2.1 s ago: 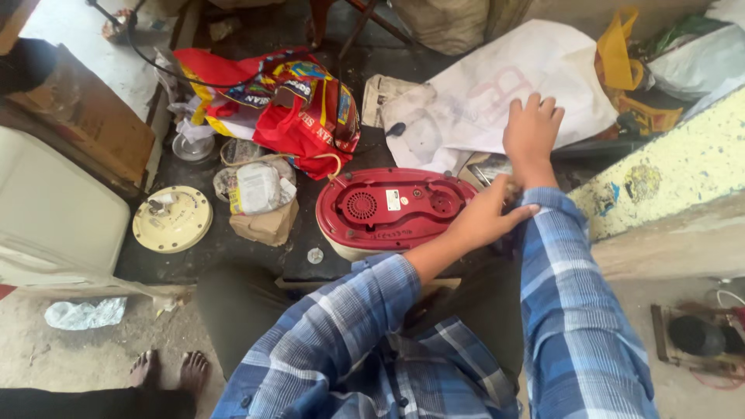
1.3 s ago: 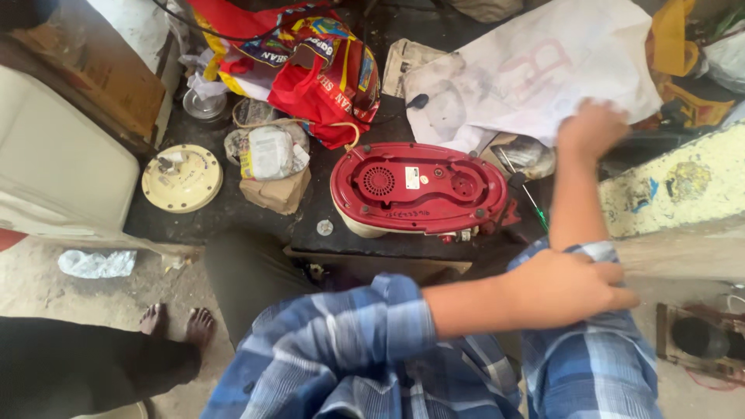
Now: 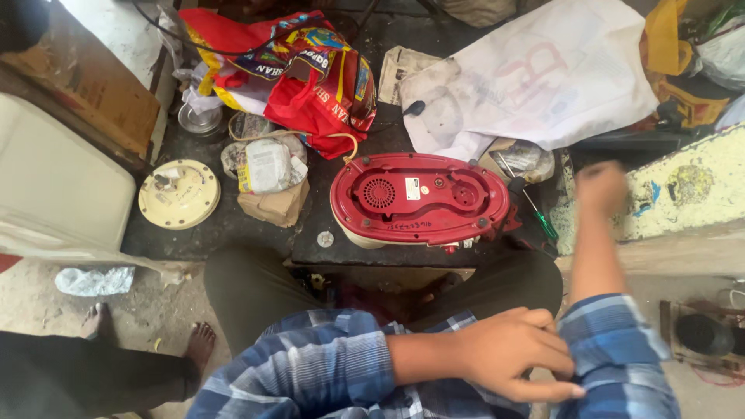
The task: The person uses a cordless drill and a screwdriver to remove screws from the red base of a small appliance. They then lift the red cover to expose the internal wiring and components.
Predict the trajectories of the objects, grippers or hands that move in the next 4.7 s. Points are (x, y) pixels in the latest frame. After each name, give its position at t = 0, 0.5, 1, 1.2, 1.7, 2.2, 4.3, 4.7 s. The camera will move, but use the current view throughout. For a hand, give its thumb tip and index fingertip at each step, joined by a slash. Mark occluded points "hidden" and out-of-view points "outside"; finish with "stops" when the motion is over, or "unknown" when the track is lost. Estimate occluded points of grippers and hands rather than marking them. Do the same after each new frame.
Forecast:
left hand: (567, 395)/(557, 380) (617, 362)/(617, 358) outside (576, 398)/(651, 400) outside/(578, 411) (451, 122)/(454, 115) unknown
right hand: (584, 162)/(595, 161) (502, 226)/(508, 218) (576, 190)/(581, 186) (605, 166)/(608, 162) (621, 134)/(620, 133) (370, 246)/(377, 205) (229, 369)/(231, 344) outside

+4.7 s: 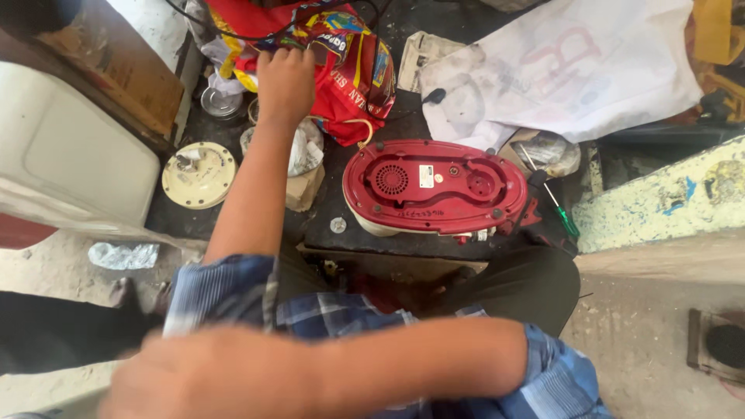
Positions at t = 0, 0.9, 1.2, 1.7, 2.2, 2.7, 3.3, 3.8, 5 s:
red oval appliance: (434, 186) (425, 145) (428, 143) (425, 174) (413, 187) (418, 187) (430, 177) (428, 181) (390, 180)
red and black cordless drill: (533, 214) (533, 214) (533, 214) (533, 214) (533, 214) (533, 214) (533, 214) (524, 186) (478, 200)
left hand: (305, 63)/(304, 54) (356, 141)/(350, 126) (345, 141)/(348, 129) (349, 181)/(344, 157) (329, 199)/(330, 175) (358, 179)/(357, 152) (404, 157)/(411, 147) (403, 162)/(407, 151) (389, 167)/(399, 145)
right hand: (164, 387)/(145, 373) (516, 158)/(508, 142) (518, 154)/(507, 140) (508, 188)/(509, 171) (502, 202)/(503, 182) (504, 211)/(508, 188) (543, 207)/(531, 190) (518, 207)/(536, 174) (461, 228)/(459, 205)

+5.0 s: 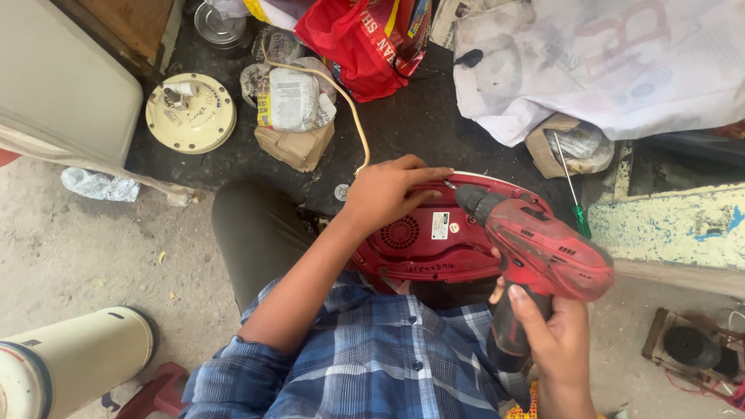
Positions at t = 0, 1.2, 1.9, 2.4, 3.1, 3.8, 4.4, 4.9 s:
red oval appliance: (445, 229) (441, 224) (442, 230) (450, 205) stops
red and black cordless drill: (536, 258) (495, 222) (531, 249) (538, 284) (555, 319) (654, 320) (651, 321) (609, 312)
left hand: (434, 194)/(450, 171) (428, 188)/(441, 164) (439, 177)/(436, 170) (440, 156)/(423, 153) (438, 150)/(422, 146) stops
right hand: (515, 294)/(514, 262) (496, 261)/(496, 242) (520, 274)/(516, 251) (517, 309)/(518, 274) (544, 375)/(540, 334) (613, 366)/(618, 320) (606, 372)/(607, 331) (569, 363)/(573, 331)

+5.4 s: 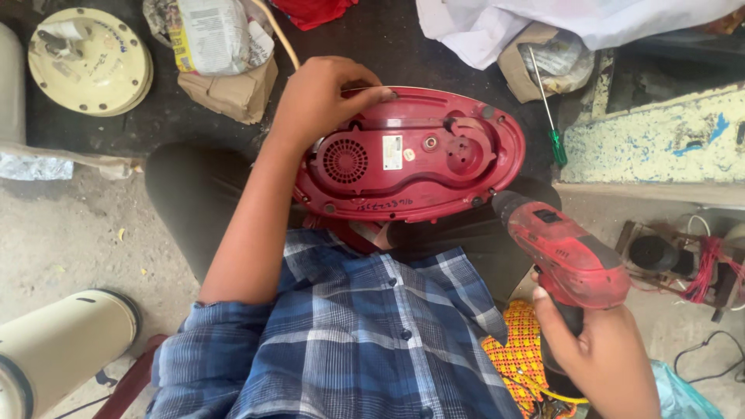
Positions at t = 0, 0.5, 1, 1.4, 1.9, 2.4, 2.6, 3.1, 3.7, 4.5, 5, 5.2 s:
red oval appliance: (406, 155) (409, 151) (430, 129) (434, 111) (444, 111) (437, 121) (437, 120) (438, 123) (443, 137) (419, 126) stops
red and black cordless drill: (563, 262) (617, 275) (655, 269) (581, 166) stops
green-handled screwdriver: (549, 114) (549, 114) (549, 114) (549, 114) (549, 114) (549, 114) (549, 114) (549, 114) (544, 152) (537, 191) (590, 239) (549, 207)
left hand: (388, 94)/(374, 85) (393, 86)/(380, 79) (414, 61)/(398, 58) (412, 43)/(393, 41) (291, 91)/(304, 70) (309, 114)/(324, 86) (307, 112)/(317, 81) (307, 105)/(316, 81) (347, 94)/(344, 76) (375, 77)/(368, 57) (378, 73)/(376, 57) (378, 69)/(377, 54)
right hand: (541, 304)/(549, 275) (577, 300)/(573, 267) (602, 290)/(609, 249) (562, 189)/(591, 154) (560, 123)/(582, 100) (554, 131)/(549, 98) (550, 132)/(546, 100) (540, 162)/(554, 106) (534, 144)/(532, 125) (542, 216)/(525, 215) (552, 249)/(537, 242) (537, 242)/(523, 236)

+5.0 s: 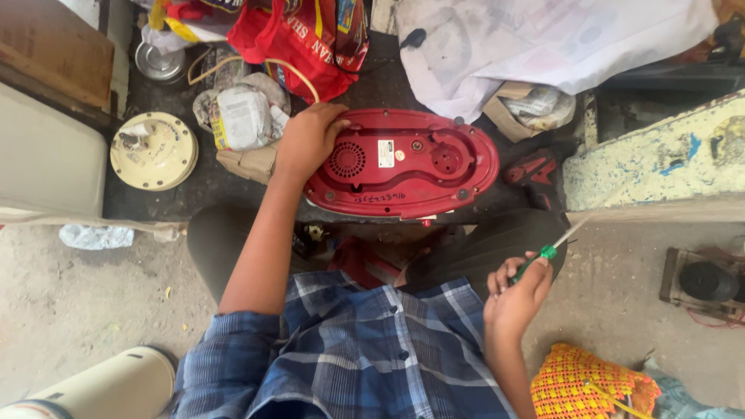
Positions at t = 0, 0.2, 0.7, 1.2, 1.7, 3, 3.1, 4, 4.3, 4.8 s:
green-handled screwdriver: (559, 242) (519, 213) (552, 241) (525, 232) (560, 253) (525, 259) (488, 274) (324, 198) hidden (390, 262)
left hand: (345, 121)/(344, 109) (345, 117)/(344, 107) (343, 118)/(342, 108) (340, 118)/(339, 108) (341, 118)/(340, 108) (336, 114)/(334, 102) (337, 117)/(335, 101) (383, 211)/(376, 178) (384, 210)/(375, 178) (379, 206)/(375, 173)
right hand: (528, 257)/(514, 252) (513, 252)/(500, 248) (524, 261)/(511, 255) (520, 261)/(505, 257) (520, 264)/(508, 260) (580, 315)/(604, 304) (555, 346)/(561, 321) (445, 256)/(464, 233) (431, 206)/(440, 192) (410, 379)/(413, 339)

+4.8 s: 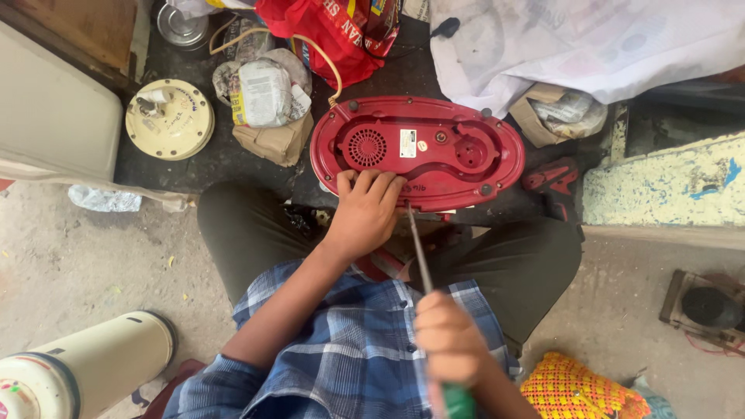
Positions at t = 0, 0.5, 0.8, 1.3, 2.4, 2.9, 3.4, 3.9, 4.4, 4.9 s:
green-handled screwdriver: (428, 291) (478, 331) (485, 317) (482, 317) (510, 319) (509, 311) (495, 309) (481, 309) (498, 306) (601, 322)
left hand: (400, 210)/(401, 176) (432, 227)/(411, 185) (446, 217)/(417, 188) (449, 215)/(418, 187) (463, 217)/(473, 155) (457, 222)/(469, 157) (456, 221)/(470, 159) (456, 221)/(468, 158) (464, 226)/(469, 159) (472, 234)/(473, 171)
right hand: (425, 400)/(431, 357) outside/(492, 407) outside/(480, 386) outside/(473, 382) (578, 414)/(532, 407) (558, 368)/(534, 341) (527, 363)/(507, 335) (494, 362)/(493, 334) (525, 357)/(507, 334) (546, 347)/(567, 327)

